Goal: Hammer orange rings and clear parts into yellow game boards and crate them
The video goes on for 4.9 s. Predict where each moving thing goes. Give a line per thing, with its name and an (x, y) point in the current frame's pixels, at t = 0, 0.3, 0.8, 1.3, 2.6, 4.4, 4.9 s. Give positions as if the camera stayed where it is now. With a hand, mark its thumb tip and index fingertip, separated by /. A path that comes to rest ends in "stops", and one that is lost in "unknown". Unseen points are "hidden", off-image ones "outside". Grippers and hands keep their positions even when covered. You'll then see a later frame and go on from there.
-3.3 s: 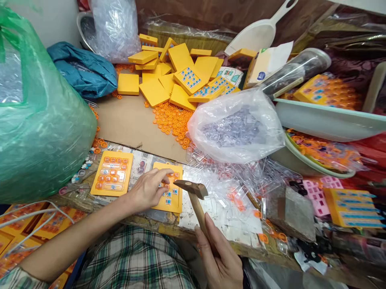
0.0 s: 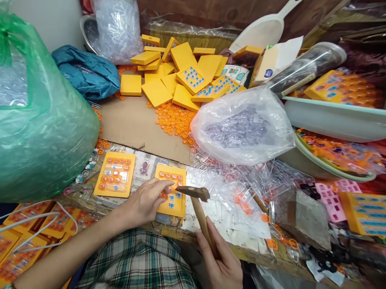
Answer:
wooden-handled hammer: (199, 212) (190, 220) (192, 218) (193, 219) (213, 207) hidden (214, 205)
left hand: (162, 197)/(175, 184) (163, 197)/(173, 180) (164, 197)/(170, 179) (164, 198)/(168, 177) (173, 137)/(176, 137) (184, 146)/(188, 147) (181, 160)/(184, 160)
right hand: (200, 236)/(206, 218) (198, 245)/(200, 225) (199, 245)/(200, 224) (198, 247)/(200, 226) (207, 225)/(214, 210) unknown

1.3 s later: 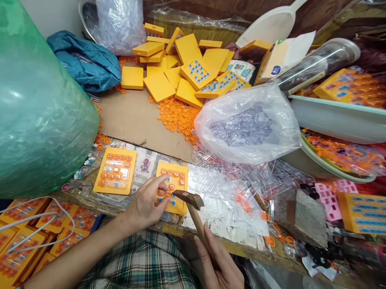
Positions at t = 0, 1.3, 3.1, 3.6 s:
wooden-handled hammer: (196, 218) (215, 205) hidden (216, 204)
left hand: (166, 196)/(171, 175) (176, 134)/(179, 134) (187, 144)/(191, 145) (184, 157)/(187, 157)
right hand: (200, 245)/(204, 225) (209, 223)/(216, 209) unknown

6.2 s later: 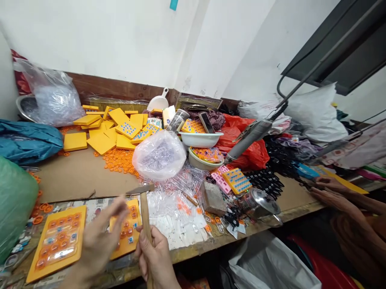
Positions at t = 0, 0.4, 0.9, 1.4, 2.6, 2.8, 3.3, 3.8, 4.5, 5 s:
wooden-handled hammer: (145, 217) (149, 220) (139, 219) (125, 231) (139, 213) (139, 210) (150, 244) stops
yellow game board with orange rings: (125, 229) (125, 229) (125, 229) (125, 229) (125, 229) (124, 221) (116, 230) (128, 227) (132, 222) (131, 219)
left hand: (115, 242)/(114, 225) (136, 226)/(135, 213) (130, 250)/(134, 241) (112, 225)/(118, 209) (112, 215)/(105, 208) (123, 214)/(122, 210) (116, 224)/(110, 215) (126, 222)/(125, 211) (129, 216)/(127, 209) (136, 224)/(124, 218)
right hand: (142, 229)/(138, 232) (140, 227)/(138, 230) (133, 246)/(133, 246) (145, 256)/(138, 233) (141, 224)/(146, 210) (141, 220)/(144, 208) (154, 167)/(152, 162) (160, 153)/(161, 150) (155, 209)/(154, 205) (145, 225)/(148, 218)

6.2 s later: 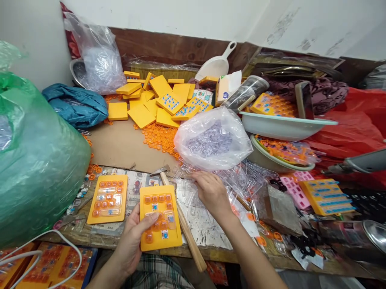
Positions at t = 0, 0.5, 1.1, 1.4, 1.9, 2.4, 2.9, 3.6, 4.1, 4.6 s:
yellow game board with orange rings: (160, 217) (163, 217) (155, 214) (156, 209) (161, 205) (159, 204) (157, 205) (156, 206) (159, 206) (162, 203)
left hand: (159, 211)/(153, 195) (154, 205)/(157, 197) (149, 202)/(146, 192) (146, 196)/(148, 190) (158, 210)/(154, 187) (163, 217)/(153, 193) (158, 212)/(147, 190) (158, 209)/(149, 193) (160, 218)/(151, 191) (171, 227)/(155, 200)
right hand: (197, 179)/(186, 176) (167, 213)/(160, 208) (169, 194)/(172, 183) (180, 179)/(170, 177) (171, 224)/(164, 218) (170, 224)/(177, 212) (187, 225)/(191, 219) (190, 213)/(180, 202) (209, 201)/(207, 189) (178, 228)/(174, 222)

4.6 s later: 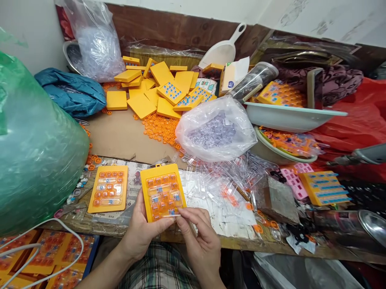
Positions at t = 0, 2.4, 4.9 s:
wooden-handled hammer: (165, 161) (165, 161) (178, 194)
yellow game board with orange rings: (164, 193) outside hidden
yellow game board with orange rings and clear strips: (109, 189) outside hidden
yellow game board with blue squares: (142, 105) (142, 105) (155, 119)
left hand: (174, 217)/(157, 190) outside (157, 105)/(152, 103)
right hand: (180, 217)/(177, 212) outside/(67, 286) (187, 219)/(187, 201)

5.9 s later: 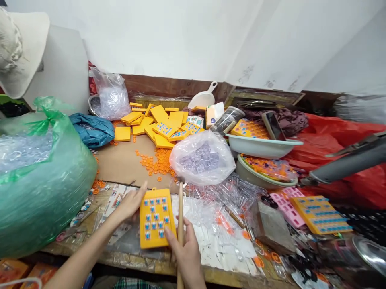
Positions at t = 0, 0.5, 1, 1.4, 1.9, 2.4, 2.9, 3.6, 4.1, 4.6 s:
wooden-handled hammer: (181, 215) (186, 214) (184, 216) (177, 214) (182, 218) (186, 218) (172, 213) (189, 214) (170, 209) (182, 212)
small orange ring: hidden hidden (159, 182) (162, 205) stops
left hand: (148, 184)/(142, 210) (160, 181)/(164, 181) (157, 185)/(161, 183) (161, 205)/(165, 188) (152, 186)/(155, 182) (152, 180)/(156, 180) (155, 205)/(159, 189) (151, 172)/(155, 172) (149, 206)/(153, 192) (151, 176)/(154, 172)
right hand: (168, 226)/(173, 217) (178, 236)/(184, 228) (175, 240)/(187, 226) (188, 252)/(186, 227) (186, 245)/(190, 226) (188, 243)/(194, 227) (185, 248)/(180, 225) (190, 238)/(197, 222) (182, 243)/(180, 220) (185, 237)/(190, 223)

